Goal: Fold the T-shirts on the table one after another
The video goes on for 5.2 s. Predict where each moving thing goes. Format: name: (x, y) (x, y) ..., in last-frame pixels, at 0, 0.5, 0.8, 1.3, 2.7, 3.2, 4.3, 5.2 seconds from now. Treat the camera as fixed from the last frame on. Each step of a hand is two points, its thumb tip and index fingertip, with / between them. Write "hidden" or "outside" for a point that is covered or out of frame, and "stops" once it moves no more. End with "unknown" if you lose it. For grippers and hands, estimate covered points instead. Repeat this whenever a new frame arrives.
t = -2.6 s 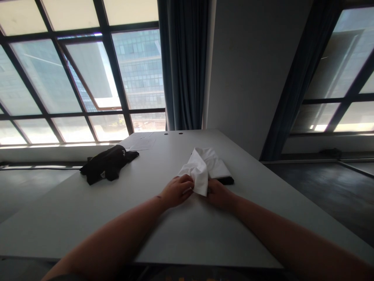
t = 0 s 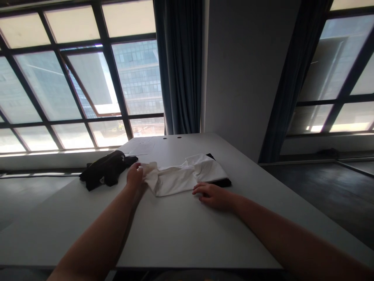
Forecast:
white shirt: (180, 175) (182, 176) (184, 177) (188, 180) (189, 192) stops
left hand: (143, 168)/(143, 164) (172, 182)/(172, 173) (180, 188)/(183, 188) (187, 193)/(189, 183) (184, 197)/(189, 190) (184, 200)/(193, 189) (185, 201)/(193, 190) unknown
right hand: (200, 200)/(192, 196) (200, 201)/(193, 197) (201, 192)/(192, 186) (204, 184)/(200, 183) (198, 196)/(191, 184) (198, 196)/(190, 184) (197, 197)/(190, 184) (197, 197)/(193, 188)

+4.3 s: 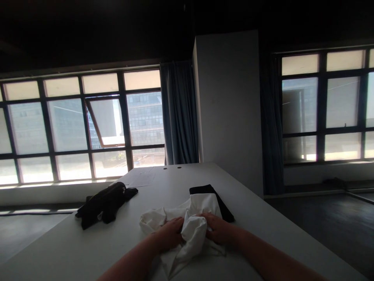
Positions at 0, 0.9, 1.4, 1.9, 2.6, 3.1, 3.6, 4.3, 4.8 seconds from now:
white shirt: (188, 225) (188, 225) (188, 225) (188, 225) (188, 224) (184, 220) (173, 222) (151, 203) (127, 202)
right hand: (199, 234)/(191, 219) (199, 234)/(194, 223) (199, 233)/(194, 222) (199, 234)/(193, 223) (200, 233)/(195, 226) (211, 209)/(215, 212) (205, 229)/(204, 227) (210, 226)/(199, 211) (208, 227)/(198, 216)

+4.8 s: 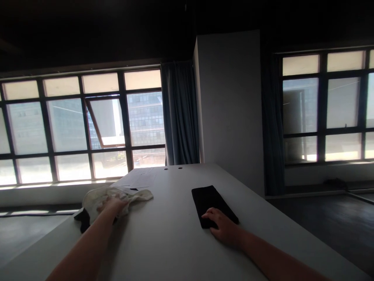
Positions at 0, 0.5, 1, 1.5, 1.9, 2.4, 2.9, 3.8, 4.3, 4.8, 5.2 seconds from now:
white shirt: (130, 204) (112, 204) stops
black T-shirt with red print: (213, 205) (210, 205) (202, 218) (194, 234) (197, 229) (199, 229) (194, 232) stops
right hand: (213, 230)/(202, 218) (221, 219)/(216, 206) (205, 248)/(190, 238) (208, 242)/(205, 239) (215, 224)/(214, 222) (222, 209)/(223, 209) (231, 205)/(226, 199) (220, 229)/(211, 225) (213, 227)/(213, 230) stops

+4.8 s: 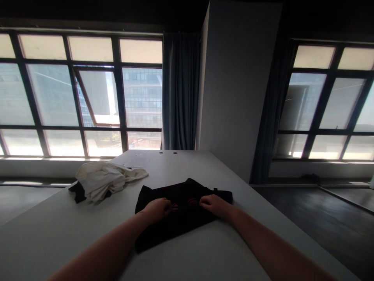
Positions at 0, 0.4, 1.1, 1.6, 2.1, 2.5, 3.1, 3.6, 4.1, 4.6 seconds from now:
black T-shirt with red print: (183, 208) (183, 209) (182, 209) (183, 208) (182, 206) (185, 207) (179, 202) (169, 183) (99, 164) (97, 183)
left hand: (170, 211)/(171, 211) (170, 215)/(175, 206) (172, 209)/(175, 206) (168, 206)/(171, 206) (171, 200)/(176, 202) (183, 217)/(188, 210) (173, 213)/(180, 188) (153, 182)/(161, 169) (118, 153)/(118, 144) (118, 177)/(115, 171)
right hand: (201, 205)/(199, 208) (201, 205)/(199, 207) (200, 204)/(199, 207) (202, 205)/(198, 206) (192, 225)/(183, 200) (194, 205)/(187, 201) (190, 214)/(181, 207) (202, 193)/(197, 189) (196, 203)/(192, 204) (196, 211)/(192, 212)

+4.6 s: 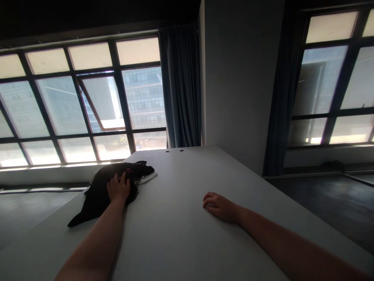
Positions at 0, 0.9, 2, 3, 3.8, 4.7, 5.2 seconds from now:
left hand: (128, 179)/(124, 174) (141, 188)/(135, 178) (182, 196)/(179, 189) (180, 190)/(179, 186) stops
right hand: (208, 209)/(204, 210) (210, 213)/(201, 207) (200, 197)/(197, 190) (202, 194)/(200, 187) unknown

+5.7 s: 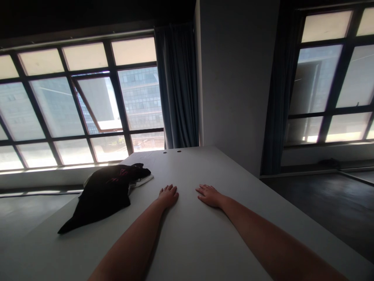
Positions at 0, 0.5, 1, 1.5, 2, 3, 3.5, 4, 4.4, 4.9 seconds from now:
black T-shirt with red print: (106, 191) (106, 191) (106, 191) (106, 191) (104, 191) (118, 190) (127, 190) (128, 190) (145, 188) (159, 195)
left hand: (177, 193)/(177, 188) (177, 194)/(177, 188) (177, 194)/(176, 188) (161, 189)/(160, 182) (129, 187)/(121, 180) (145, 185)/(144, 175) (139, 183)/(131, 175) (144, 184)/(146, 182) (166, 191)/(168, 191) (174, 188)/(168, 193)

